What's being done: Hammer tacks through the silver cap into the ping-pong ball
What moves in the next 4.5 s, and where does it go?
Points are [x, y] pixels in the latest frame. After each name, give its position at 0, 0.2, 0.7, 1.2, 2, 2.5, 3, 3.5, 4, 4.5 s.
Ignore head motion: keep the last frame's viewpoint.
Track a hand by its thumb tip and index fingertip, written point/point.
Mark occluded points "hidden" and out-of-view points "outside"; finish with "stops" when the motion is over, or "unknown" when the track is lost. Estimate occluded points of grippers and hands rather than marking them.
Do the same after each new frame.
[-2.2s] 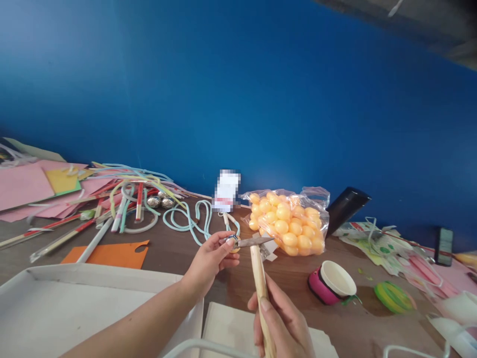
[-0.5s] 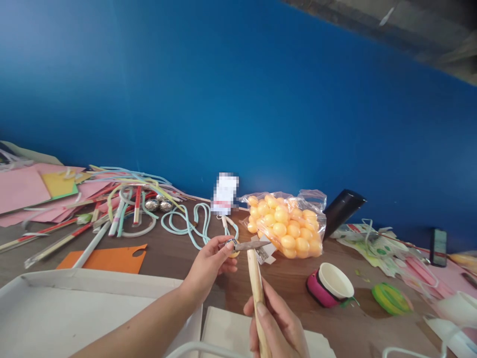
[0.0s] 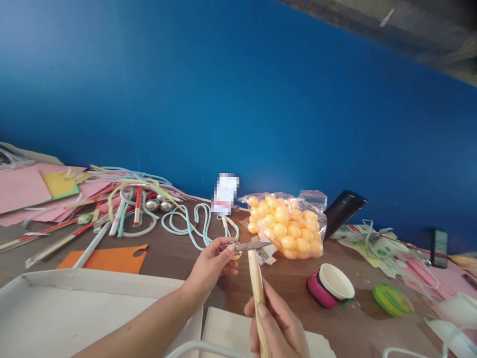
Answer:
orange ping-pong ball with silver cap: [235, 251] [235, 252] [236, 252] [236, 252] [237, 255] [238, 263] [235, 253] [233, 252] stops
left hand: [235, 246]/[236, 240] [235, 246]/[236, 241] [235, 246]/[237, 242] [236, 246]/[237, 242] [240, 249]/[239, 246] [245, 257]/[242, 258] [237, 246]/[238, 245] [235, 245]/[236, 243] [233, 242]/[234, 241] [232, 241]/[234, 242]

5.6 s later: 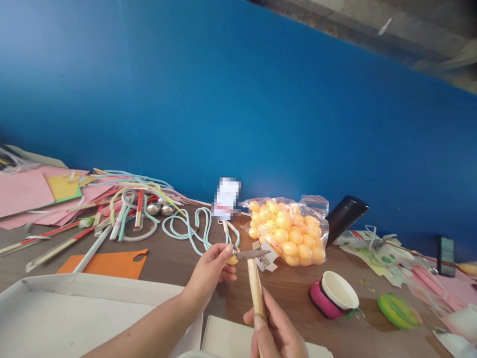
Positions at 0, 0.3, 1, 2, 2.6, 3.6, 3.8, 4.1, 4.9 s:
orange ping-pong ball with silver cap: [232, 256] [232, 255] [235, 258] [242, 274] [240, 271] [234, 259] stops
left hand: [232, 246]/[234, 252] [231, 246]/[234, 252] [234, 248]/[236, 254] [245, 263]/[240, 266] [244, 261]/[242, 265] [234, 248]/[235, 256] [233, 247]/[234, 256] stops

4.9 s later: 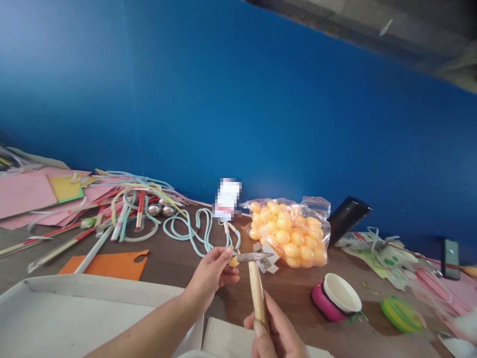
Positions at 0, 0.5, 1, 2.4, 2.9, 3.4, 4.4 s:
orange ping-pong ball with silver cap: [233, 259] [233, 260] [234, 260] [234, 260] [234, 260] [231, 257] [243, 265]
small hammer with wooden handle: [258, 297] [255, 297] [255, 298] [257, 299] [257, 298] [258, 297] [241, 322]
left hand: [234, 248]/[232, 255] [234, 248]/[232, 257] [236, 249]/[233, 257] [236, 248]/[233, 258] [235, 249]/[232, 258] [232, 246]/[230, 255] [239, 256]/[245, 261]

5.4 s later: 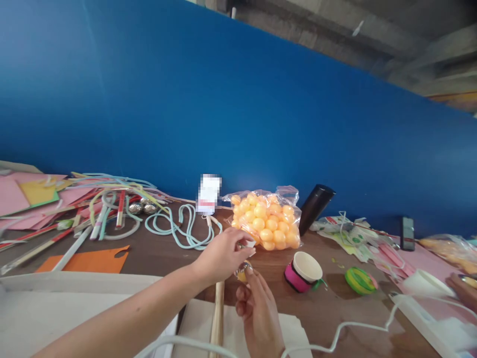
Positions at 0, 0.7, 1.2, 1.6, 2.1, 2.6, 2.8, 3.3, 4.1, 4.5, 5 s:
orange ping-pong ball with silver cap: [244, 271] [252, 268] [241, 274] [223, 268] [222, 254] stops
left hand: [251, 250]/[254, 245] [255, 244]/[253, 237] [232, 252]/[233, 252] [219, 253]/[219, 252] [213, 245]/[211, 248] [215, 248]/[215, 250] [216, 248]/[214, 252] [218, 253]/[218, 253] [218, 255]/[217, 258] stops
right hand: [249, 270]/[243, 273] [256, 269]/[251, 267] [243, 271]/[240, 266] [225, 270]/[231, 253] [219, 259]/[228, 246] [228, 256]/[231, 245] [232, 254]/[233, 247] [228, 255]/[231, 246] stops

